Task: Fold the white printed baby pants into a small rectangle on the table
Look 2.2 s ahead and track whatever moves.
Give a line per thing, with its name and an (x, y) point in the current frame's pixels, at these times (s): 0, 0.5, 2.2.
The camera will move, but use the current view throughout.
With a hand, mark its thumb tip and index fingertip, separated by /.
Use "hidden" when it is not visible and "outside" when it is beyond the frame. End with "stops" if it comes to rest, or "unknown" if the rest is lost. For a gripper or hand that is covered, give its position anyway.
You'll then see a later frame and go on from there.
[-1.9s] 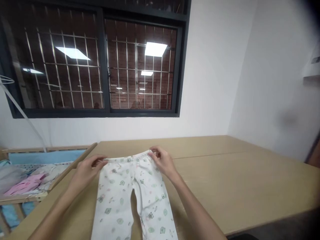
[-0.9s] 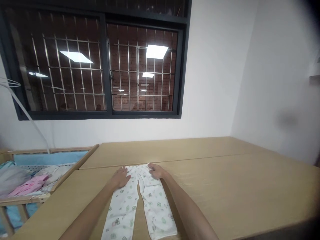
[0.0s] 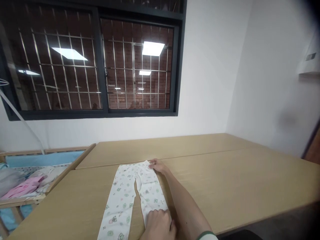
left hand: (173, 221)/(169, 221) (166, 213)/(164, 225) unknown

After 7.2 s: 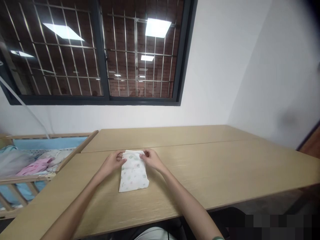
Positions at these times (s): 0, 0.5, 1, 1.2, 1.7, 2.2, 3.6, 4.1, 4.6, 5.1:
white printed baby pants: (134, 172) (134, 173) (134, 169) (134, 170) (133, 175) (134, 174) (134, 168) (134, 165) (134, 163) (134, 162)
left hand: (127, 158)/(126, 152) (126, 160)/(126, 155) (142, 200)/(135, 189) (141, 201)/(136, 188) (140, 199)/(136, 185) (140, 199)/(136, 185) (125, 172)/(126, 176) (129, 168)/(125, 169) (128, 163)/(122, 165) (125, 162)/(124, 164)
right hand: (141, 155)/(143, 156) (142, 158)/(141, 154) (121, 188)/(114, 178) (123, 187)/(118, 178) (128, 171)/(125, 163) (128, 171)/(126, 161) (144, 177)/(139, 176) (142, 164)/(139, 164) (142, 158)/(143, 154) (142, 157)/(143, 156)

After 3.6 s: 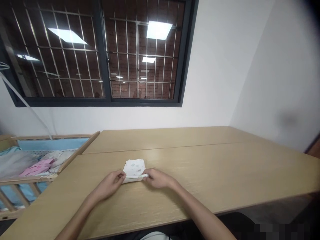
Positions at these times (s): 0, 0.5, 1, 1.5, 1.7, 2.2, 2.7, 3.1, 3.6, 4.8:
white printed baby pants: (134, 171) (135, 168) (134, 166) (135, 165) (134, 165) (137, 162) (135, 163) (134, 163) (133, 163) (136, 162)
left hand: (126, 175)/(126, 179) (130, 170)/(125, 171) (128, 165)/(123, 167) (126, 164)/(125, 166) (126, 164)/(125, 166) (137, 164)/(133, 154) (138, 167)/(133, 158) (138, 167)/(129, 159) (135, 166)/(126, 160) (130, 163)/(133, 162)
right hand: (145, 179)/(139, 178) (142, 166)/(140, 167) (143, 160)/(144, 156) (143, 159)/(144, 159) (144, 158)/(143, 157) (132, 169)/(130, 157) (133, 171)/(130, 161) (133, 168)/(133, 159) (136, 167)/(138, 157) (141, 160)/(141, 158)

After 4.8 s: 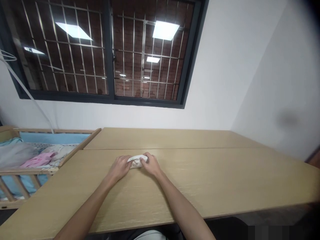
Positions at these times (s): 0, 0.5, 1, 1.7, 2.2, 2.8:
left hand: (131, 161)/(134, 160) (132, 156)/(131, 159) (133, 163)/(132, 160) (147, 178)/(144, 168) (146, 178)/(141, 165) (129, 161)/(126, 165)
right hand: (141, 158)/(142, 157) (141, 156)/(143, 151) (147, 154)/(148, 150) (131, 166)/(127, 160) (134, 157)/(134, 152) (142, 157)/(143, 151)

